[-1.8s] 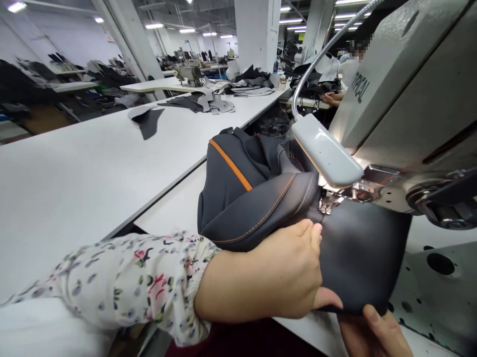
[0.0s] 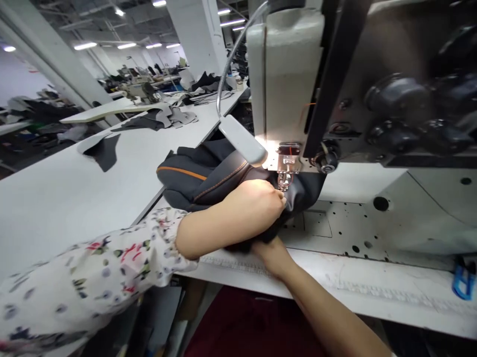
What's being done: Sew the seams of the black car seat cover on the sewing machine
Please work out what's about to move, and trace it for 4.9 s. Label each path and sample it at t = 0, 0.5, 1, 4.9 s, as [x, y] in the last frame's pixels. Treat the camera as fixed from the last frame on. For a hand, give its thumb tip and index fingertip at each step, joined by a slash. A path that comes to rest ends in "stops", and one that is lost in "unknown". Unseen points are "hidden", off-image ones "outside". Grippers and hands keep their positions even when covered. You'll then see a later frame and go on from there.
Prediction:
black car seat cover: [231, 183] [228, 196] [235, 206] [213, 206]
left hand: [278, 206]/[281, 209] [291, 262]/[296, 221] [282, 310]/[288, 227] [281, 223]/[289, 206]

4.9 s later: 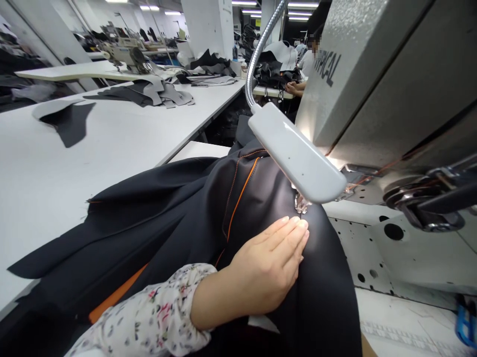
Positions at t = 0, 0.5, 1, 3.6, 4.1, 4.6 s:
black car seat cover: [209, 223] [207, 214] [206, 211] hidden [190, 220] [216, 211]
left hand: [300, 259]/[310, 236] [303, 265]/[308, 234] [284, 249]/[302, 238] unknown

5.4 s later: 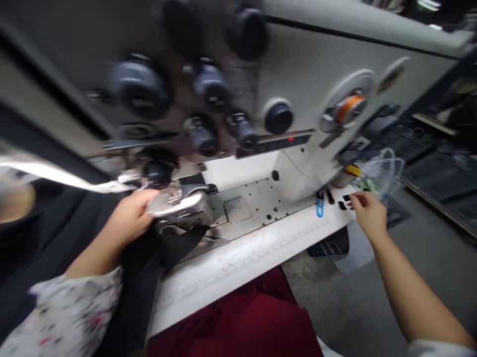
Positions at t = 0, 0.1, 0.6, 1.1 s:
black car seat cover: [60, 238] outside [28, 261] [17, 267]
small black fabric tab: [347, 198] [324, 196] [168, 204] hidden
left hand: [163, 200]/[169, 202] [168, 201]/[172, 202] [170, 192]/[174, 198] [170, 203]/[174, 207]
right hand: [351, 197]/[350, 198] [327, 199]/[327, 198] [188, 213]/[157, 212] [276, 213]/[272, 208]

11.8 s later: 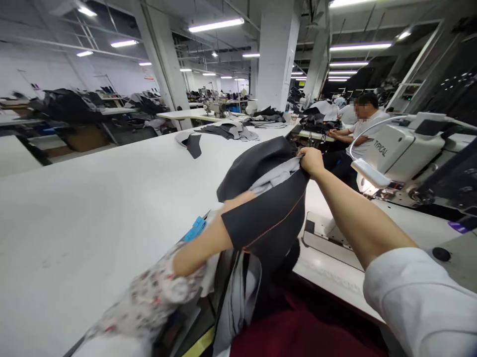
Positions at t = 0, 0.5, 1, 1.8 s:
black car seat cover: [261, 208] [232, 248] [288, 250] [294, 225]
right hand: [291, 157]/[294, 159] [294, 247]/[278, 235] unknown

